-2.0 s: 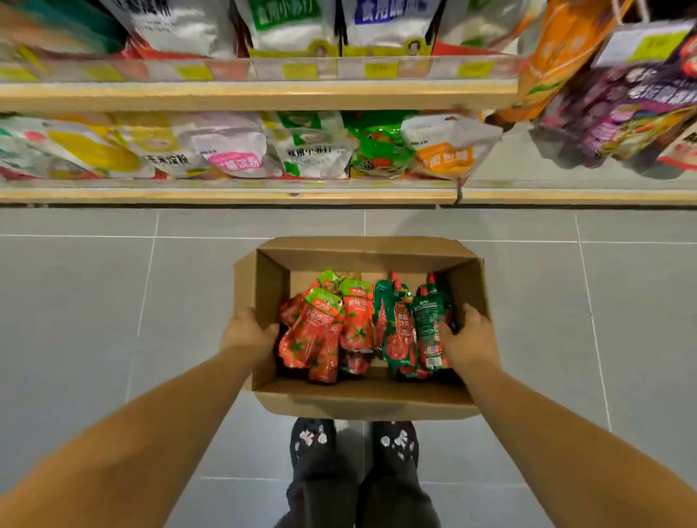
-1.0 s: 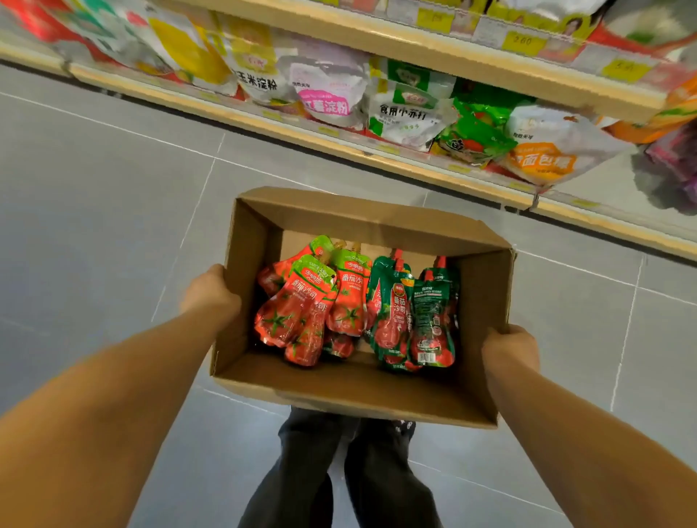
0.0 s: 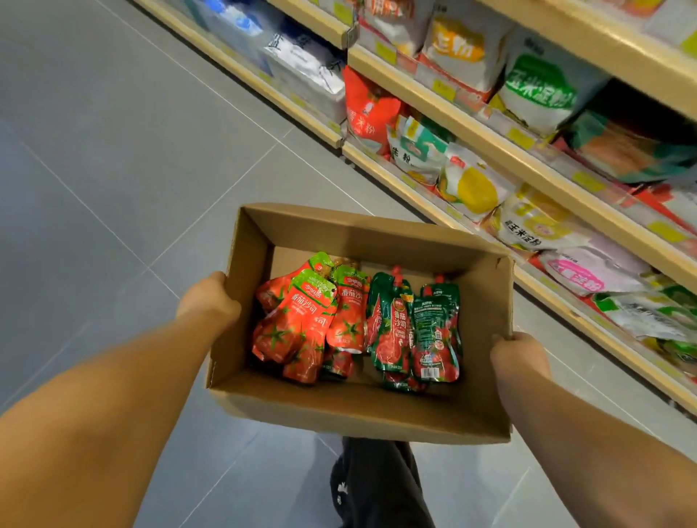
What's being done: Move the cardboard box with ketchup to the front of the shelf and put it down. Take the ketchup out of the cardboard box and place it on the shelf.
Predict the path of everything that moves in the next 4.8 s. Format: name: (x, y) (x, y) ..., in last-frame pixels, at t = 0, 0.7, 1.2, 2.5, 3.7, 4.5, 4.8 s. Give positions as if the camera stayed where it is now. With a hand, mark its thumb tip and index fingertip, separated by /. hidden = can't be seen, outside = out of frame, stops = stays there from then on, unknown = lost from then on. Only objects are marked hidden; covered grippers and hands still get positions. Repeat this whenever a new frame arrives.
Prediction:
open cardboard box: (362, 323) (265, 219) (204, 151) (146, 87) stops
dark green ketchup pouch with red cap: (392, 327) (392, 327) (392, 327) (392, 327) (392, 327) (152, 83) (124, 43)
left hand: (227, 301)/(227, 285) (111, 179)/(114, 169) (46, 83)/(56, 76) (42, 2)/outside (82, 31)/(93, 36) (146, 76)/(150, 80) (115, 34)/(123, 40)
right hand: (501, 333)/(497, 334) (336, 187)/(345, 191) (258, 110)/(266, 116) (143, 68)/(154, 76) (126, 49)/(137, 53) (159, 84)/(149, 83) (134, 45)/(122, 48)

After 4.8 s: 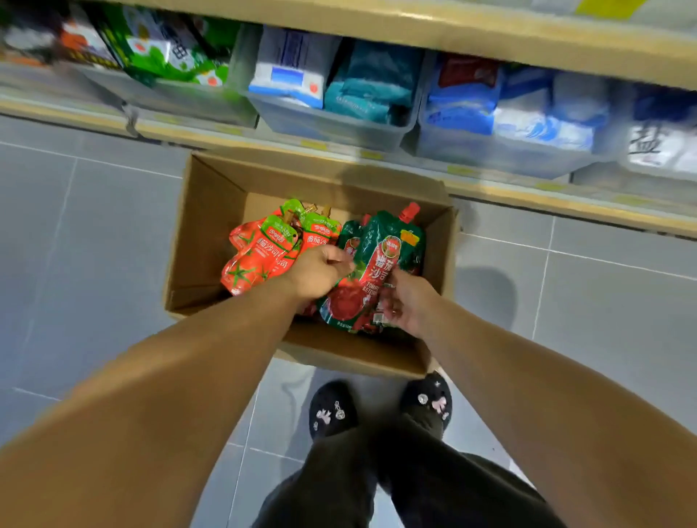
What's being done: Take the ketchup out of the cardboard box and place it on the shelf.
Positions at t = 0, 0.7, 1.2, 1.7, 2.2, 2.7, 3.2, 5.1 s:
dark green ketchup pouch with red cap: (370, 270) outside outside outside outside outside outside hidden
left hand: (353, 265)/(353, 261) outside outside outside outside outside outside (395, 280)/(374, 276)
right hand: (386, 264)/(377, 281) outside outside outside outside outside outside (377, 255)/(378, 252)

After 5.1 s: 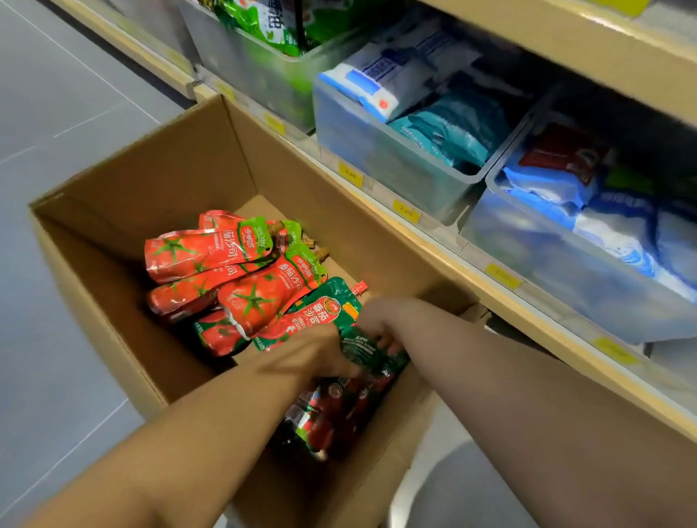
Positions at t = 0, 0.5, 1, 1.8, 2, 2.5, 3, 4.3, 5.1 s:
dark green ketchup pouch with red cap: (354, 365) (318, 361) (356, 204) outside outside outside outside hidden hidden
red ketchup pouch with light green top: (270, 290) (270, 290) (270, 290) hidden hidden hidden hidden hidden (288, 275)
left hand: (366, 375)/(341, 358) (331, 331)/(328, 322) (325, 158)/(348, 170) outside outside outside outside (399, 172)/(419, 147) (280, 274)/(274, 264)
right hand: (359, 326)/(362, 326) (357, 291)/(349, 297) (377, 197)/(369, 226) outside outside outside outside (519, 144)/(580, 132) (301, 300)/(297, 295)

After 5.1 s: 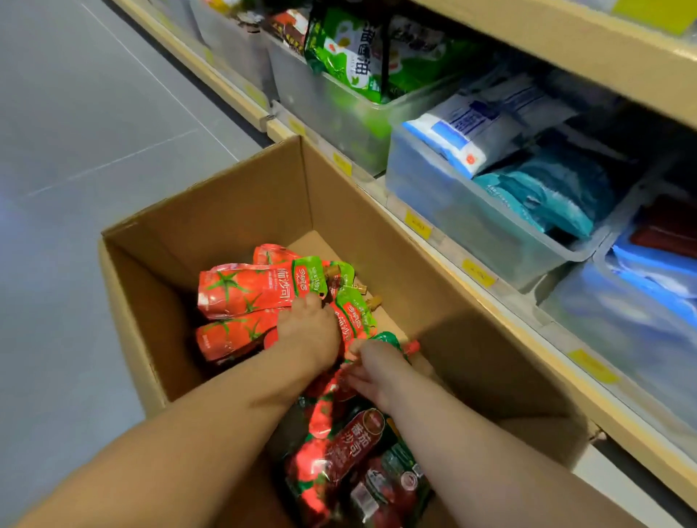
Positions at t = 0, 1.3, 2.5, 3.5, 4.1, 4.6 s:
red ketchup pouch with light green top: (340, 327) (523, 161) outside outside outside outside
left hand: (330, 322)/(323, 309) (583, 64)/(582, 82) outside outside outside (337, 279)/(350, 266)
right hand: (350, 356)/(347, 350) (653, 171)/(660, 203) outside outside unknown

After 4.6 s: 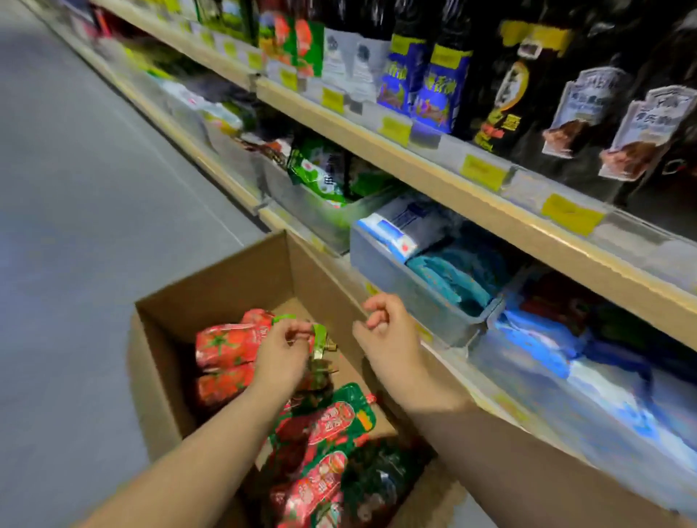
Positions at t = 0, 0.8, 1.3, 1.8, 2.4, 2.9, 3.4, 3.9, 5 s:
red ketchup pouch with light green top: (240, 381) (248, 379) (298, 371) (403, 319) outside outside outside outside outside
left hand: (301, 339)/(311, 329) (259, 374)/(262, 373) (294, 370)/(296, 357) (409, 357)/(379, 309) (674, 285)/(634, 261) outside outside outside outside
right hand: (354, 326)/(362, 313) (290, 374)/(284, 378) (321, 347)/(320, 352) (432, 288)/(430, 307) outside outside outside outside outside

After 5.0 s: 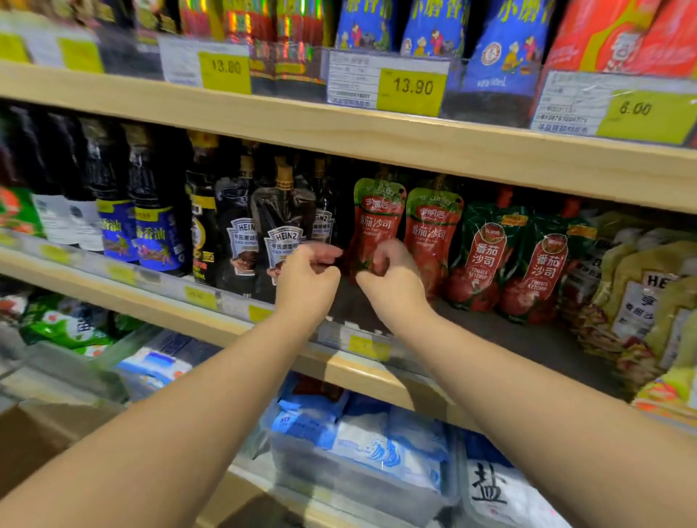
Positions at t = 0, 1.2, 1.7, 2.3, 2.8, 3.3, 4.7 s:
dark green ketchup pouch with red cap: hidden outside outside (92, 519) (325, 372) (508, 274) (584, 293)
left hand: (329, 267)/(342, 251) outside outside (128, 513)/(113, 512) (295, 370)/(301, 392) (476, 279)/(463, 268) (544, 328)/(533, 319)
right hand: (360, 271)/(371, 263) outside outside (144, 491)/(142, 505) (367, 367)/(364, 387) (528, 287)/(519, 286) (586, 312)/(577, 316)

